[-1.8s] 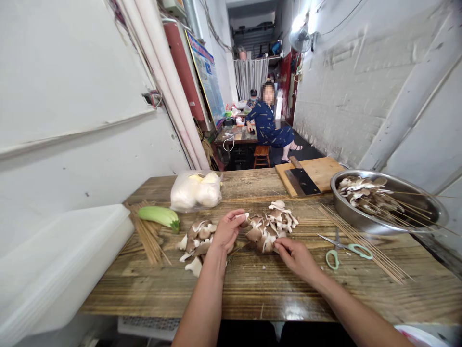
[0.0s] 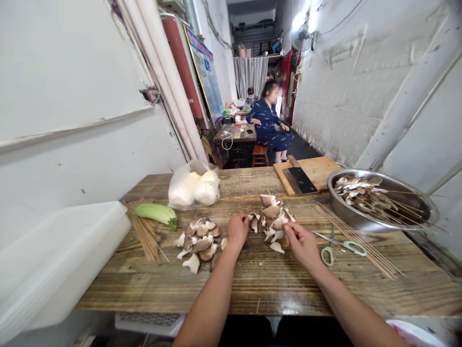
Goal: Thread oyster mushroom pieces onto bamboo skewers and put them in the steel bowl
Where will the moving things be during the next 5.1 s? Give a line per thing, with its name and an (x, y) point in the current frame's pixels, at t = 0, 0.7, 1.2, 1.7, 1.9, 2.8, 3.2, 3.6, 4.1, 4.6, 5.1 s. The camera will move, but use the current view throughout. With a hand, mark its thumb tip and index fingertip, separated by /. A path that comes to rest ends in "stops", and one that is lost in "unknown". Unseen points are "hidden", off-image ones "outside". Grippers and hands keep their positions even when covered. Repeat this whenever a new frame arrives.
bamboo skewer loaded with mushrooms: (276, 214) (267, 226) (265, 228) (263, 229) (264, 229) (264, 230) (263, 230) (264, 231) (271, 217) (284, 207) (306, 192)
pale oyster mushroom piece: (249, 218) (238, 204) (239, 204) (242, 205) (246, 206) (247, 205) (250, 206) (255, 212) (265, 199) (284, 192) (300, 180)
left hand: (250, 217)/(250, 219) (238, 209)/(235, 206) (236, 208)/(234, 208) (240, 209)/(238, 206) (241, 209)/(241, 207) (242, 210)/(242, 207) (244, 212)/(245, 209) (248, 216)/(251, 215) (243, 210)/(243, 203) (246, 212)/(246, 210) (244, 212)/(243, 210)
right hand: (286, 228)/(282, 231) (279, 235)/(273, 236) (276, 239)/(271, 238) (275, 241)/(269, 240) (275, 240)/(269, 241) (275, 239)/(271, 246) (275, 240)/(272, 248) (275, 240)/(271, 246) (280, 232)/(275, 233) (291, 225)/(286, 226) (318, 208)/(315, 221)

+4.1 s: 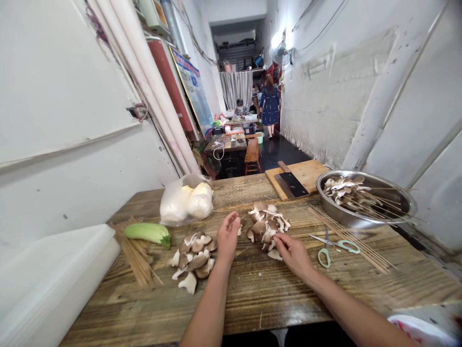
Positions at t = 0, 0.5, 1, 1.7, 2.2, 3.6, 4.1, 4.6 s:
bamboo skewer loaded with mushrooms: (266, 225) (277, 213) (297, 197) (365, 167) hidden hidden hidden hidden
thin bamboo skewer: hidden hidden hidden hidden hidden hidden (347, 231) (327, 217)
pale oyster mushroom piece: (259, 207) (276, 198) (290, 186) hidden hidden hidden hidden hidden
broad brown oyster mushroom piece: (240, 229) (244, 223) (239, 232) (242, 229) (244, 230) (244, 232) (242, 217) (240, 214)
left hand: (238, 220)/(238, 213) (241, 222)/(241, 220) (239, 222)/(238, 220) (243, 225)/(243, 223) (244, 225)/(243, 223) (246, 233)/(246, 233) (241, 222)/(238, 220) (238, 221)/(236, 220)
right hand: (276, 239)/(272, 241) (286, 230)/(281, 232) (309, 211)/(308, 224) (374, 174)/(375, 181) unknown

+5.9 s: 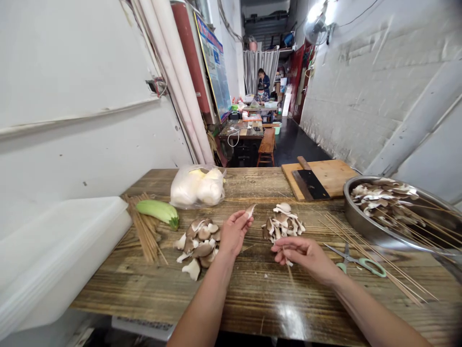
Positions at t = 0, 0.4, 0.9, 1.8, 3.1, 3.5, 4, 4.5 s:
thin bamboo skewer: (290, 272) (300, 262) (290, 252) (290, 255) (288, 253) (291, 255) (288, 255) (286, 254)
broad brown oyster mushroom piece: (250, 211) (249, 213) (252, 218) (256, 219) (274, 234) (272, 238) (271, 245) (270, 247)
brown-capped oyster mushroom piece: hidden hidden hidden hidden (248, 221) (245, 219) (251, 221) (259, 215)
left hand: (248, 214)/(245, 212) (250, 217)/(247, 211) (251, 219)/(250, 214) (254, 221)/(253, 214) (275, 237)/(274, 227) (249, 219)/(246, 216) (251, 222)/(250, 220) (251, 219)/(251, 218)
right hand: (287, 250)/(277, 246) (281, 247)/(275, 239) (280, 245)/(278, 246) (281, 245)/(278, 246) (281, 244)/(275, 244) (283, 242)/(278, 246) (280, 246)/(279, 253) (278, 247)/(276, 254)

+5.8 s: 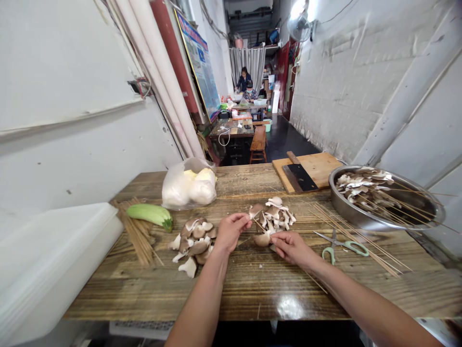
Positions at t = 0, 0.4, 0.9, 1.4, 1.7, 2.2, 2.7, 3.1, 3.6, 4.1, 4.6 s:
thin bamboo skewer: (279, 244) (280, 244) (298, 229) (296, 232) (288, 234) (280, 240) stops
broad brown oyster mushroom piece: (263, 239) (264, 238) (282, 210) (278, 217) (270, 225) (265, 237) stops
brown-capped oyster mushroom piece: (254, 211) (265, 229) hidden hidden hidden hidden hidden hidden hidden hidden hidden
slender oyster mushroom piece: hidden hidden (263, 220) (264, 220) (251, 209) (250, 209) (251, 210) (251, 210) (246, 212) stops
left hand: (250, 217)/(250, 217) (264, 230)/(263, 230) (256, 220)/(257, 216) (265, 226)/(265, 225) (251, 215)/(249, 214) (247, 213)/(245, 211) (247, 214)/(245, 211) (247, 215)/(245, 212) (250, 217)/(247, 217) (252, 217)/(252, 213) (246, 215)/(246, 214)
right hand: (270, 238)/(277, 252) (271, 238)/(276, 250) (289, 214)/(287, 219) (286, 219)/(282, 223) (280, 226)/(279, 234) (272, 235)/(277, 246) (272, 236)/(275, 246) stops

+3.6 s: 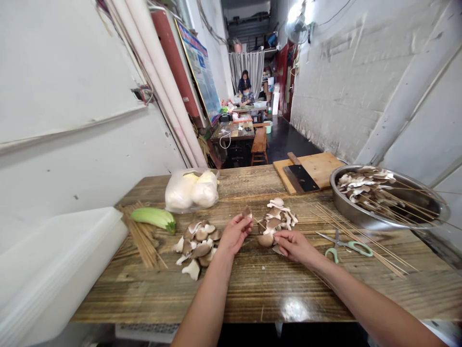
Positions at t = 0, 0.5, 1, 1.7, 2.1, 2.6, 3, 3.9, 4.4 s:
thin bamboo skewer: (281, 242) (281, 241) (280, 241) (281, 243) (281, 242) (280, 242) (281, 242) (295, 232) (297, 231)
broad brown oyster mushroom piece: (266, 240) (266, 240) (266, 242) (266, 241) (266, 241) (265, 241) (265, 238) (281, 217) (281, 216)
slender oyster mushroom piece: (248, 214) (251, 218) (248, 217) (249, 217) (250, 217) (251, 219) (257, 226) hidden hidden
left hand: (252, 219)/(249, 218) (253, 219)/(253, 214) (248, 217)/(248, 216) (248, 217)/(248, 216) (250, 217)/(249, 218) (251, 218)/(248, 221) (259, 223)/(259, 221) (257, 220)/(258, 219) (263, 229)/(261, 217)
right hand: (274, 237)/(276, 247) (273, 238)/(279, 249) (273, 239)/(276, 249) (273, 238)/(277, 249) (274, 239)/(278, 249) (273, 239)/(281, 252) (274, 237)/(278, 248) (287, 220)/(289, 230) (288, 218)/(286, 224)

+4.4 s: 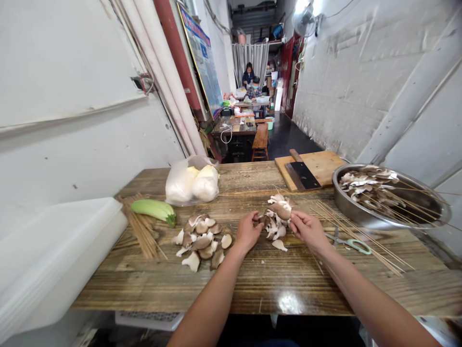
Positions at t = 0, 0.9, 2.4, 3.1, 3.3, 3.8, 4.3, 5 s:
thin bamboo skewer: (297, 227) (288, 231) (281, 239) (281, 238) (281, 239) (282, 239) (281, 238) (298, 224)
broad brown oyster mushroom piece: (282, 212) (275, 223) (266, 237) (266, 236) (267, 236) (267, 236) (266, 236) (284, 213)
thin oyster mushroom piece: (260, 219) (252, 213) (251, 211) (253, 210) (253, 210) (255, 210) (258, 212) (287, 196)
left hand: (263, 225)/(261, 213) (251, 213)/(246, 211) (249, 215)/(249, 210) (249, 212)/(248, 212) (251, 213)/(248, 213) (254, 214)/(253, 214) (254, 215)/(254, 216) (257, 217)/(259, 213)
right hand: (289, 214)/(287, 220) (282, 223)/(283, 232) (274, 235)/(282, 246) (274, 234)/(280, 245) (275, 234)/(281, 246) (274, 233)/(282, 245) (274, 234)/(281, 246) (291, 215)/(289, 224)

